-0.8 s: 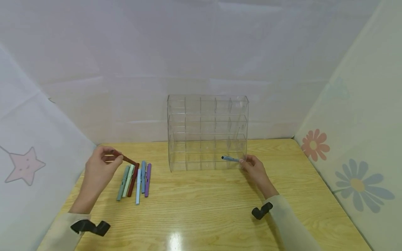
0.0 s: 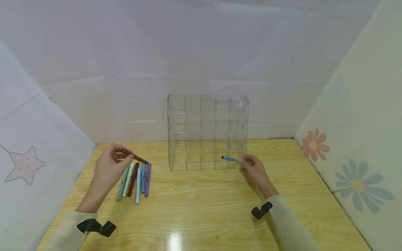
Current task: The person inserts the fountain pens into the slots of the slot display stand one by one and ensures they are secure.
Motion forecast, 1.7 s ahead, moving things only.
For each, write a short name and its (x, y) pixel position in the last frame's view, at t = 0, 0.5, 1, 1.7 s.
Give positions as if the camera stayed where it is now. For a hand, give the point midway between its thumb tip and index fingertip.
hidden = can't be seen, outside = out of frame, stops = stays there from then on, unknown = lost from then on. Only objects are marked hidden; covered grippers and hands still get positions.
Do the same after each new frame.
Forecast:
dark red fountain pen: (136, 158) (146, 157) (156, 156) (168, 156)
left hand: (125, 152) (136, 152) (147, 152) (158, 151)

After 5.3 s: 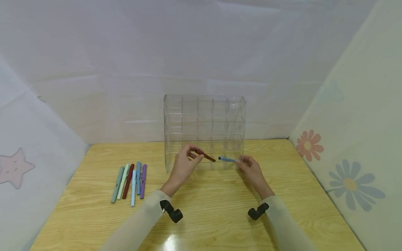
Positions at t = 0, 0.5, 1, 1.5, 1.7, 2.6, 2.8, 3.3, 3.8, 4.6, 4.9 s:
left hand: (197, 153) (202, 155) (205, 157) (207, 159) (205, 158) (202, 158) (201, 158) (202, 158) (190, 160) (149, 161) (132, 159)

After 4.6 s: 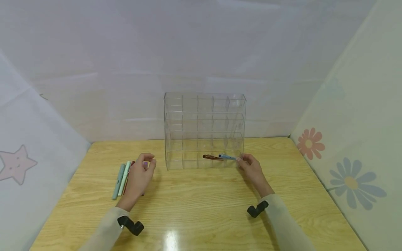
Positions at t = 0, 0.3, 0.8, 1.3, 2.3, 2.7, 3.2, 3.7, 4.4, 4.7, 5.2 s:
gray-green fountain pen: (119, 181) (119, 181) (119, 181) (119, 181) (120, 181) (118, 182) (117, 182) (113, 181) (111, 178) (110, 176) (110, 173)
left hand: (149, 158) (133, 157) (117, 159) (115, 162) (115, 169) (115, 170) (113, 171) (112, 167) (108, 162) (105, 161) (103, 159)

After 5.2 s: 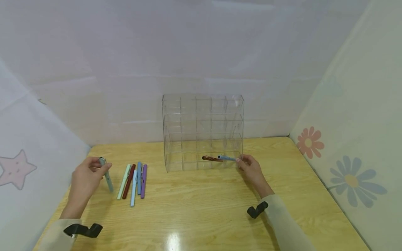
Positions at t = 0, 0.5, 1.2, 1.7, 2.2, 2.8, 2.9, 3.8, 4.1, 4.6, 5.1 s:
gray-green fountain pen: (107, 175) (109, 168) (122, 161) (136, 161) (147, 160) (156, 160) (158, 160) (174, 159) (178, 158) (181, 157) (187, 158)
left hand: (102, 162) (103, 160) (113, 157) (126, 158) (138, 159) (145, 161) (146, 161) (162, 158) (167, 158) (172, 157) (177, 158)

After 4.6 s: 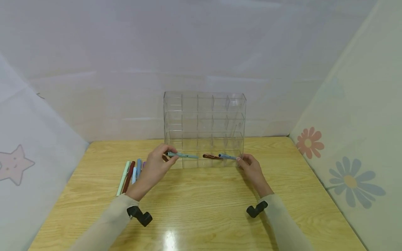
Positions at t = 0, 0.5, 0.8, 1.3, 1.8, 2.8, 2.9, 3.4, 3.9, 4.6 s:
gray-green fountain pen: (182, 155) (187, 156) (190, 157) (194, 157) stops
left hand: (173, 155) (178, 156) (182, 158) (187, 157) (189, 157) (187, 156) (187, 156) (182, 157) (158, 159) (121, 160)

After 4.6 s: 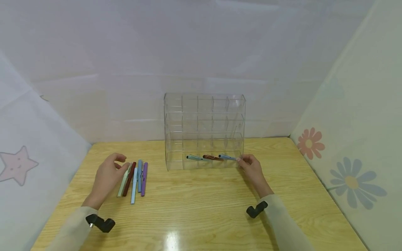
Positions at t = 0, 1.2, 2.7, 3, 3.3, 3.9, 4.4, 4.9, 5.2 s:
pale mint fountain pen: (124, 180) (124, 179) (113, 179) (113, 175) (113, 172) (113, 166) (121, 160) (133, 155) (141, 154)
left hand: (123, 161) (122, 166) (116, 164) (115, 160) (112, 158) (108, 154) (116, 149) (125, 147) (132, 147)

